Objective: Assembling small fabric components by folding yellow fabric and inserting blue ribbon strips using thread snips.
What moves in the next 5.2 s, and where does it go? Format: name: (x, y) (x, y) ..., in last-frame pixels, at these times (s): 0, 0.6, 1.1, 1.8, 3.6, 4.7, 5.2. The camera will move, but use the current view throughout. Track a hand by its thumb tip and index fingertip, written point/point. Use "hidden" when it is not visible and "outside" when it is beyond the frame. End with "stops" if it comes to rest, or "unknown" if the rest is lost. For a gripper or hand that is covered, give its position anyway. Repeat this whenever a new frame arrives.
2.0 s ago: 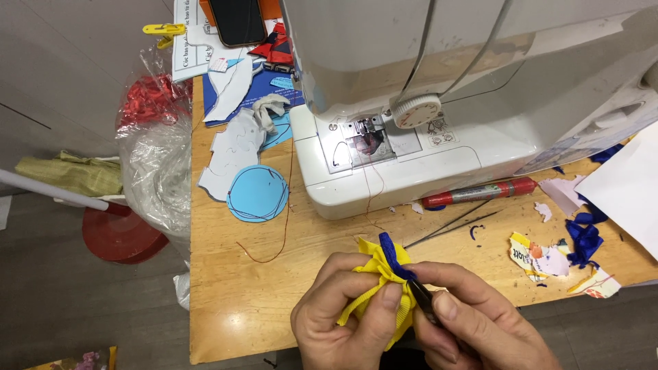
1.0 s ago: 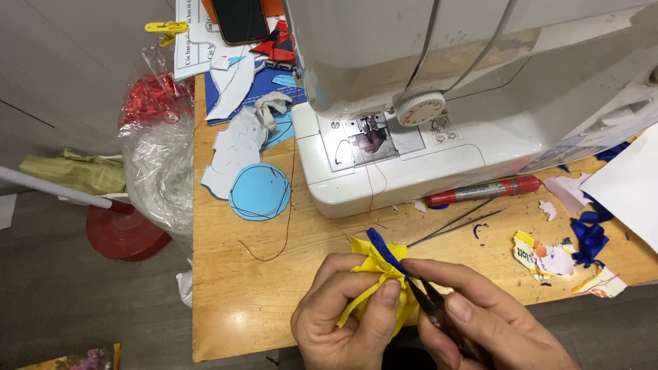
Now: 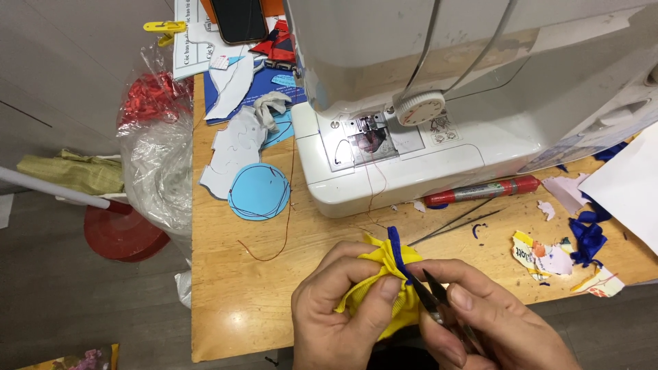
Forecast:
yellow fabric piece with blue ribbon: (391, 275) (387, 273) (392, 275) (404, 272) (394, 261) (392, 268) (397, 271)
black thread snips: (444, 311) (443, 313) (438, 309) (465, 264) (448, 318) (441, 309) (446, 311)
left hand: (393, 279)/(390, 280) (390, 279)/(386, 280) (395, 283)/(389, 286) (403, 276)/(402, 277) (398, 267)/(394, 272) (407, 279)/(401, 280) (419, 289)/(414, 286)
right hand: (455, 294)/(406, 271) (451, 295)/(402, 269) (453, 297)/(413, 272) (434, 274)/(434, 276) (452, 336)/(419, 267) (444, 321)/(413, 273) (463, 308)/(413, 275)

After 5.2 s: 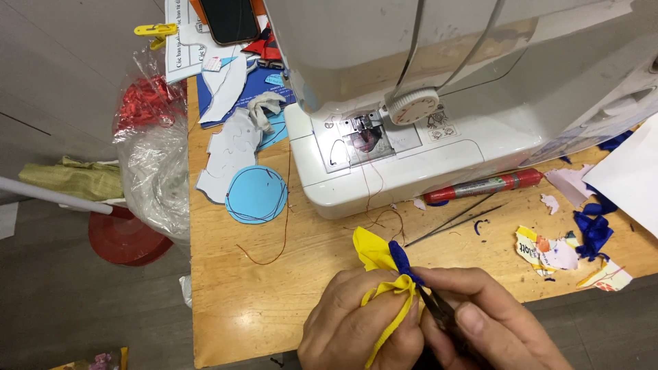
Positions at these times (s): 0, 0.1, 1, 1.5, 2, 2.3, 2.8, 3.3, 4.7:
yellow fabric piece with blue ribbon: (393, 277) (395, 277) (403, 287) (407, 288) (409, 289) (409, 288) (403, 278) (402, 272) (385, 265)
black thread snips: (444, 317) (445, 314) (445, 313) (445, 315) (443, 314) (448, 315) (481, 283) (462, 268) (432, 303)
left hand: (413, 298)/(409, 295) (417, 297)/(409, 295) (417, 296)/(406, 297) (418, 306)/(409, 297) (418, 299)/(410, 298) (419, 298)/(410, 296) (406, 288)/(402, 289) (407, 282)/(402, 277) (392, 269)/(386, 268)
right hand: (461, 314)/(410, 279) (459, 313)/(413, 278) (455, 303)/(420, 309) (453, 302)/(431, 320) (453, 302)/(434, 319) (457, 302)/(432, 317) (497, 287)/(435, 269) (433, 277)/(422, 270) (427, 325)/(409, 252)

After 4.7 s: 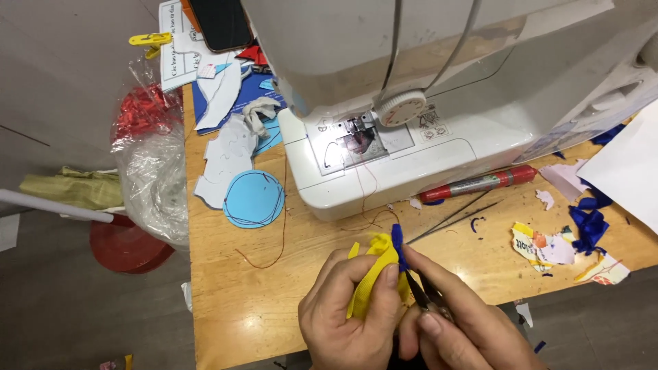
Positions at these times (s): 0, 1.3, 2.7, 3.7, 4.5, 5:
yellow fabric piece with blue ribbon: (382, 263) (384, 260) (394, 269) (407, 294) (407, 272) (404, 286)
black thread snips: (430, 300) (429, 302) (438, 310) (508, 249) (468, 246) (467, 244)
left hand: (389, 266)/(382, 266) (394, 273)/(393, 273) (404, 281)/(400, 279) (381, 256)/(392, 246) (389, 246)/(398, 219) (416, 277)/(402, 253)
right hand: (425, 322)/(406, 250) (426, 323)/(403, 252) (451, 305)/(405, 262) (476, 254)/(451, 235) (430, 289)/(439, 207) (424, 262)/(445, 261)

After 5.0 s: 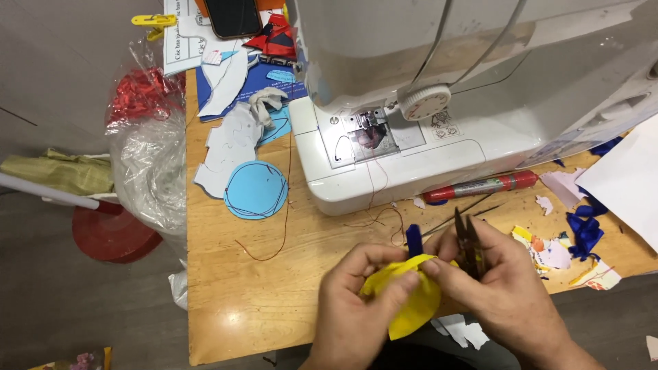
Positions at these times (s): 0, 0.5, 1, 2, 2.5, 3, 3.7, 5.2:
yellow fabric piece with blue ribbon: (406, 288) (414, 280) (420, 286) (413, 276) (415, 282) (414, 282) (415, 277) (423, 282)
black thread snips: (470, 249) (494, 244) (493, 248) (474, 294) (465, 316) (465, 316) hidden (489, 277)
left hand: (420, 280)/(406, 255) (416, 281)/(395, 242) (426, 286)/(425, 273) (432, 288)/(429, 259) (429, 285)/(431, 254) (434, 291)/(434, 257) (430, 289)/(429, 256) (439, 287)/(431, 249)
right hand: (426, 265)/(447, 265) (442, 273)/(460, 266) (451, 275)/(456, 264) unknown

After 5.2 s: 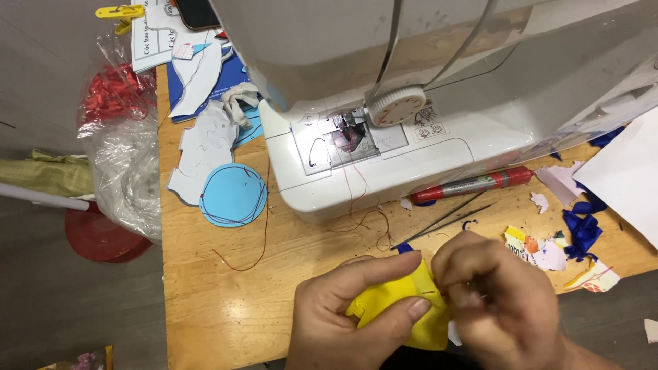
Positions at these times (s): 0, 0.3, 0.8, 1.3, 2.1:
yellow fabric piece with blue ribbon: (406, 296) (412, 288) (400, 284) (406, 264) (394, 275)
black thread snips: (477, 292) (496, 312) (508, 258) (454, 255) (449, 256)
left hand: (424, 301)/(415, 258) (425, 303)/(416, 260) (414, 294)/(403, 250) (400, 307)/(391, 234) (369, 266)/(377, 251)
right hand: (448, 292)/(453, 291) (464, 302)/(456, 290) (475, 276)/(468, 270) (413, 285)/(423, 261) (427, 274)/(408, 259)

